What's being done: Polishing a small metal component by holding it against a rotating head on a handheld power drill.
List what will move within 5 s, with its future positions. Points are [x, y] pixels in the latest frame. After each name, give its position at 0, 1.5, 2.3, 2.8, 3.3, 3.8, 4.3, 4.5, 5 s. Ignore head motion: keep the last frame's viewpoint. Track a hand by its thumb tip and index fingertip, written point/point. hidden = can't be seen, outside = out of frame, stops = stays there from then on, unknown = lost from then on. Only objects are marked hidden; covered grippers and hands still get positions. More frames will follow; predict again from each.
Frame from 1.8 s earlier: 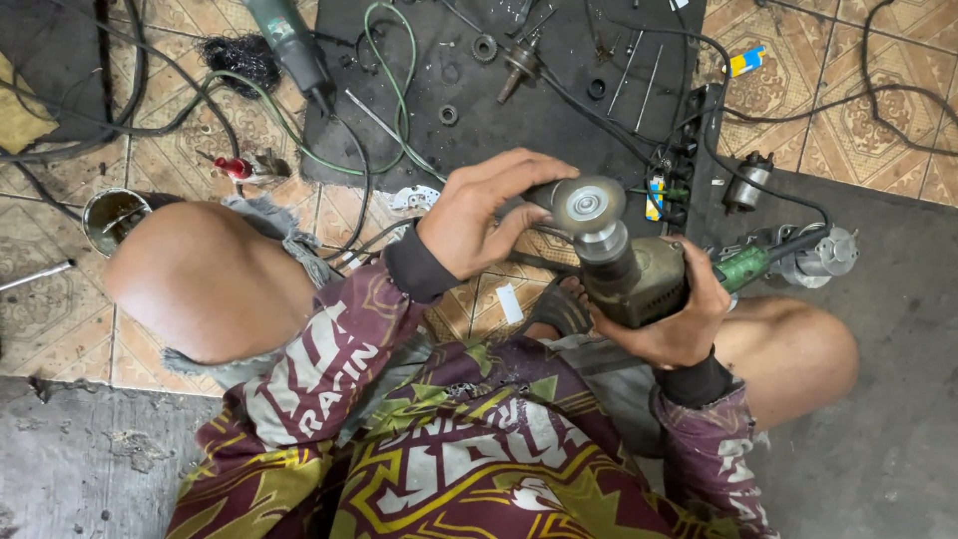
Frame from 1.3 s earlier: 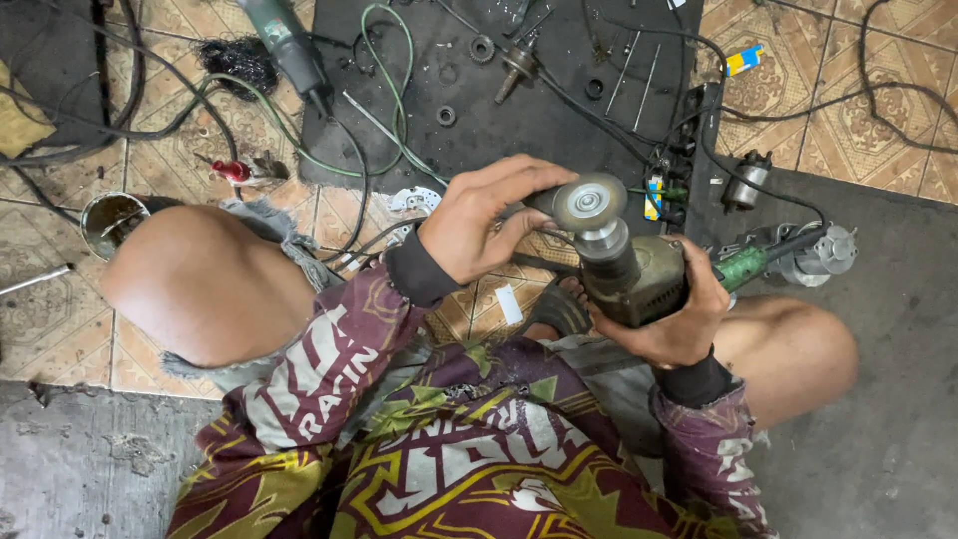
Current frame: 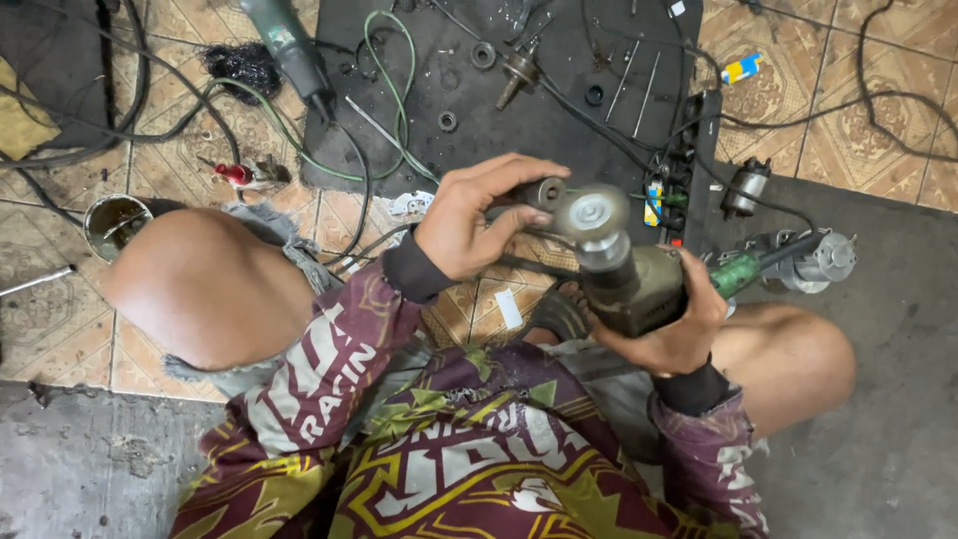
small dark metal cylinder: [543, 193] [534, 179] [539, 173] [537, 175] [538, 172] [540, 178] [537, 175] stops
left hand: [545, 208]/[564, 172] [546, 193]/[552, 159] [541, 187]/[558, 150] [545, 186]/[561, 152] [545, 182]/[562, 150] [549, 188]/[566, 158] [546, 190]/[562, 157] [547, 186]/[564, 155] [541, 182]/[558, 152]
right hand: [589, 313]/[656, 246] [590, 310]/[649, 242] [588, 303]/[647, 239] [587, 303]/[645, 237] [587, 302]/[650, 238] [592, 293]/[647, 239] [594, 304]/[658, 235] [588, 294]/[647, 241] [584, 289]/[644, 241]

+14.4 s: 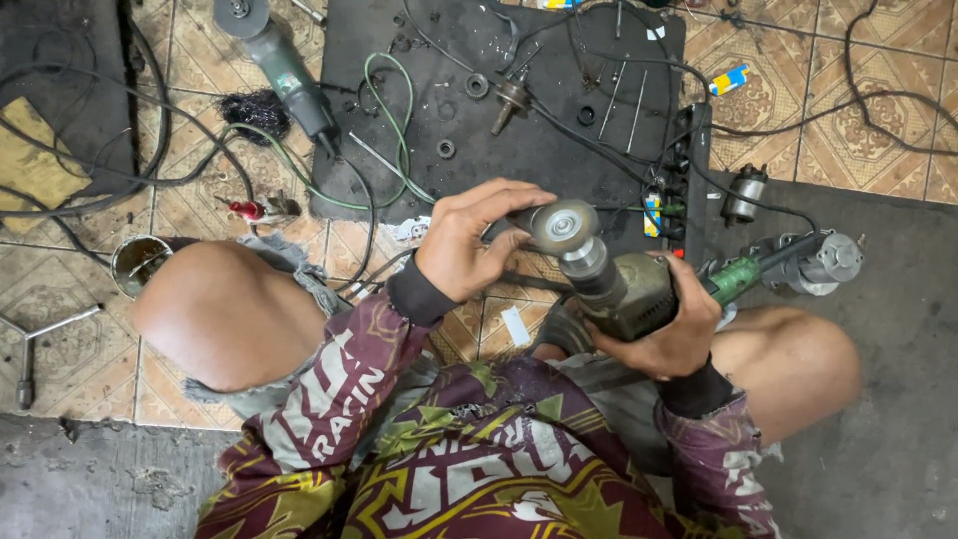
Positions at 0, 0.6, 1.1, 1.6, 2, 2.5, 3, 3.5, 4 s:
small dark metal cylinder: [524, 219] [526, 217] [527, 215] [526, 209] [525, 207] [523, 205] [524, 211] [526, 201] [530, 196]
left hand: [537, 227]/[548, 199] [540, 225]/[553, 200] [536, 224]/[547, 197] [533, 219]/[546, 191] [531, 218]/[539, 191] [537, 218]/[535, 188] [539, 223]/[538, 193] [535, 214]/[541, 180] [519, 225]/[544, 179]

